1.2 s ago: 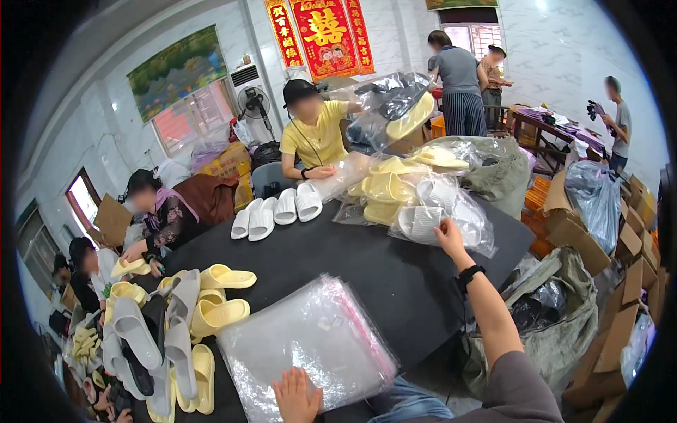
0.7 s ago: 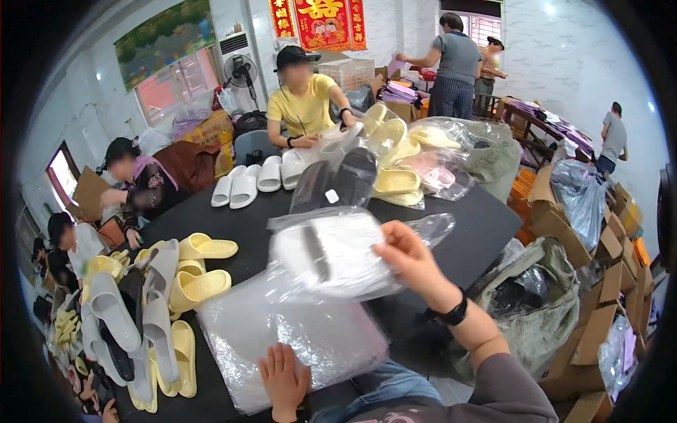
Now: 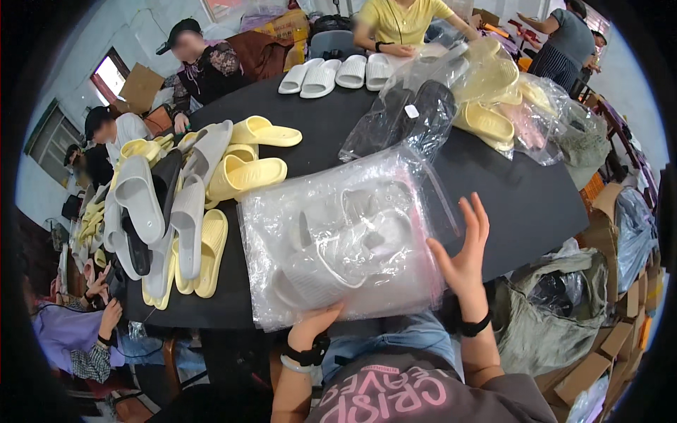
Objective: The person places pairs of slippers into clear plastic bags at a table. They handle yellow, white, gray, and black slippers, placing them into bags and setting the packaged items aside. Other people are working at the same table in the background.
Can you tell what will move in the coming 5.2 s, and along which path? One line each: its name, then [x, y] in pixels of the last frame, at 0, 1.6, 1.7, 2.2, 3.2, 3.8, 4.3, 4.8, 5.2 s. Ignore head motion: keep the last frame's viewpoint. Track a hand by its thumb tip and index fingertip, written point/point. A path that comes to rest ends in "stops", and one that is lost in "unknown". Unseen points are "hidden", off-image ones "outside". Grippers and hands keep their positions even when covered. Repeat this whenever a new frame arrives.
pair of light gray slippers: [341, 249] [360, 255] [360, 255] [349, 257] [352, 262] [380, 250] [379, 250] [380, 251] [338, 249]
clear plastic bag: [354, 238] [339, 250] [339, 249] [338, 246] [333, 240] [333, 246] [332, 242] [340, 241] [340, 241]
left hand: [343, 299]/[336, 280] [265, 292]/[258, 279] [266, 292]/[258, 279] [291, 283]/[277, 259] [296, 284]/[271, 261] [251, 244]/[231, 221] [252, 209]/[249, 210] [305, 277]/[288, 249] [309, 282]/[285, 252]
right hand: [434, 237]/[463, 203] [413, 263]/[408, 247] [416, 262]/[410, 246] [363, 273]/[344, 265] [388, 285]/[374, 270] [383, 265]/[373, 246] [381, 263]/[373, 244] [384, 263]/[377, 245] [351, 278]/[338, 246]

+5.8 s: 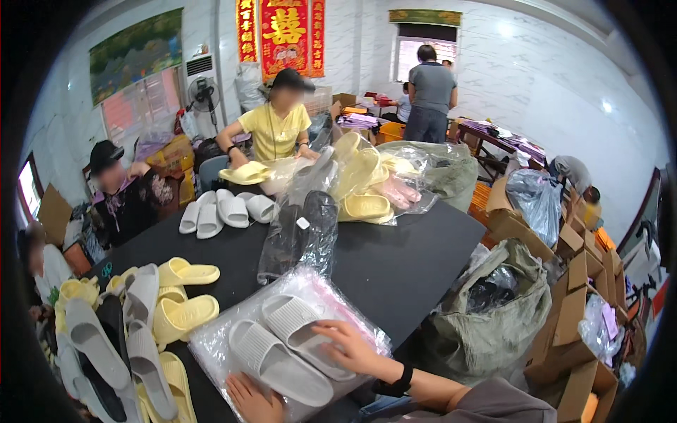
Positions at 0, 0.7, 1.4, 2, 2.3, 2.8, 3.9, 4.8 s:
pair of light gray slippers: [291, 347] [297, 346] [269, 350] [149, 292] [162, 291] stops
pair of black slippers: [301, 235] [301, 235] [301, 235] [301, 235] [301, 235] [304, 231] [293, 348] [297, 347]
clear plastic bag: [298, 241] [298, 241] [298, 241] [298, 241] [298, 241] [300, 238] [284, 352] [286, 352]
left hand: [269, 392]/[239, 376] [305, 391]/[285, 375] [279, 369]/[259, 358] [159, 298]/[149, 287] [285, 378]/[261, 360] [298, 377]/[270, 363] [299, 386]/[273, 364] [232, 411]/[210, 399]
right hand: [324, 348]/[315, 327] [333, 340]/[327, 328] [337, 358]/[327, 340] [333, 359]/[324, 343] [334, 364]/[323, 343] [324, 246]/[330, 240] [347, 379]/[323, 369] [349, 334]/[343, 309]

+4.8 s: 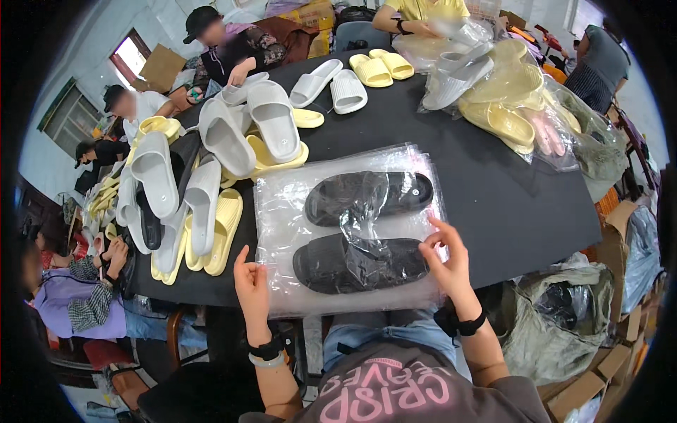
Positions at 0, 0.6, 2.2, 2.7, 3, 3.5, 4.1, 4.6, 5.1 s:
pair of black slippers: [365, 231] [365, 231] [354, 235] [373, 229] [377, 229] [342, 223] [229, 114] [229, 107] [236, 92]
left hand: [263, 266]/[249, 247] [284, 267]/[269, 244] [321, 265]/[301, 241] [299, 263]/[282, 237] [367, 256]/[375, 229] [325, 220]/[326, 211] [225, 121]/[224, 112] [256, 168]/[249, 132] [245, 137]/[224, 112]
right hand: [424, 249]/[435, 219] [421, 243]/[418, 225] [400, 260]/[405, 244] [418, 252]/[426, 226] [425, 264]/[439, 237] [416, 267]/[429, 240] [415, 268]/[428, 241] stops

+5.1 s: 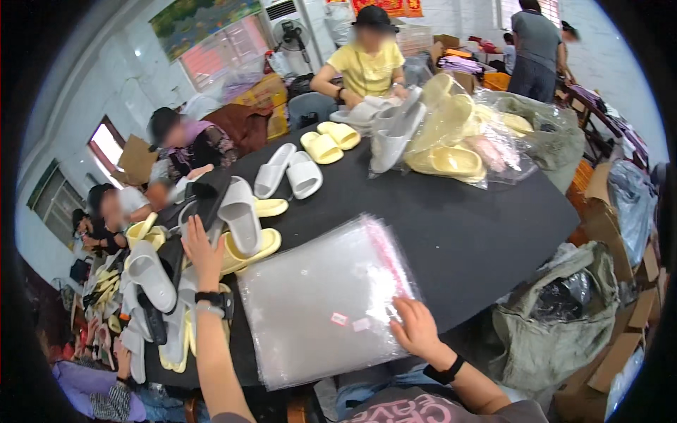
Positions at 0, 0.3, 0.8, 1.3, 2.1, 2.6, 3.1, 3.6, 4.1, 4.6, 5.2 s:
pair of yellow slippers: [442, 114] [442, 114] [442, 114] [453, 110] [373, 246] [273, 310] [315, 302] [316, 302] [314, 309] stops
clear plastic bag: [440, 116] [440, 116] [440, 116] [451, 114] [364, 263] [285, 306] [323, 303] [323, 306] [319, 312] [316, 314] [310, 316]
left hand: [221, 237]/[198, 216] [301, 337]/[285, 309] [308, 343]/[287, 323] [314, 337]/[295, 317] [316, 336]/[296, 317] [314, 341]/[296, 318] [310, 347]/[285, 324] [269, 356]/[261, 347] [265, 364]/[257, 351] [269, 369]/[255, 356] [282, 334]/[268, 319]
right hand: [392, 323]/[398, 300] [391, 324]/[395, 300] [441, 166]/[445, 147] [476, 114]/[474, 107] [399, 228]/[369, 187] [307, 375]/[260, 358] [413, 313]/[418, 278] [403, 321]/[399, 300] [415, 333]/[407, 310] [392, 317]/[391, 275] [387, 308]/[373, 300]

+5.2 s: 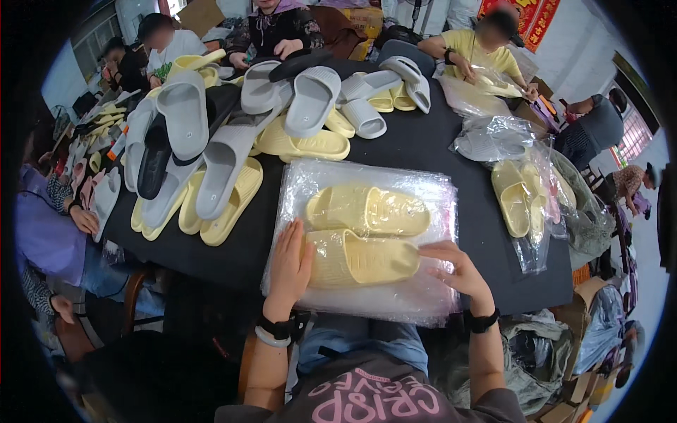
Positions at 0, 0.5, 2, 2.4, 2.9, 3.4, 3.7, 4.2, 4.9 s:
pair of yellow slippers: [362, 235] [356, 236] [392, 235] [398, 237] [394, 234] [306, 120] [274, 67] [281, 72] [281, 72]
clear plastic bag: [362, 241] [370, 238] [366, 240] [382, 239] stops
left hand: [309, 246]/[299, 222] [306, 248]/[299, 223] [339, 262]/[319, 229] [334, 265]/[324, 235] [398, 249]/[393, 228] [305, 119]/[300, 108] [286, 83]/[281, 55] [304, 222]/[300, 187] [313, 227]/[301, 193]
right hand: [432, 272]/[424, 257] [357, 263]/[349, 250] [394, 249]/[390, 232] [419, 271]/[421, 252] [411, 309]/[422, 296] [410, 309]/[417, 298] [410, 306]/[417, 297] [413, 307]/[414, 295] [542, 246]/[537, 241]

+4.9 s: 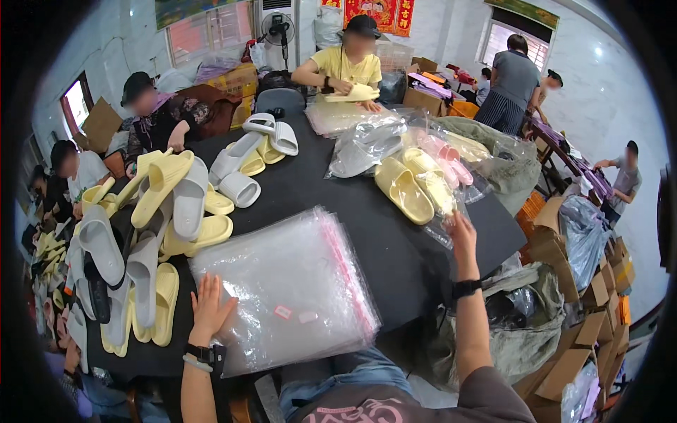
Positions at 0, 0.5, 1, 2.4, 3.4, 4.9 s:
pair of yellow slippers: [415, 186] [426, 253] [287, 296] [287, 312] [355, 285] [320, 306]
clear plastic bag: [423, 198] [431, 238] [294, 294] [299, 309] [292, 300] [271, 298]
left hand: [234, 302]/[214, 277] [238, 300]/[217, 275] [237, 298]/[219, 273] [234, 326]/[229, 312] [223, 327]/[223, 318] [200, 255]/[199, 255]
right hand: [458, 215]/[453, 212] [512, 182]/[492, 173] [382, 225]/[366, 236] [296, 322]/[287, 319] [369, 294]/[360, 287] [322, 317]/[313, 303]

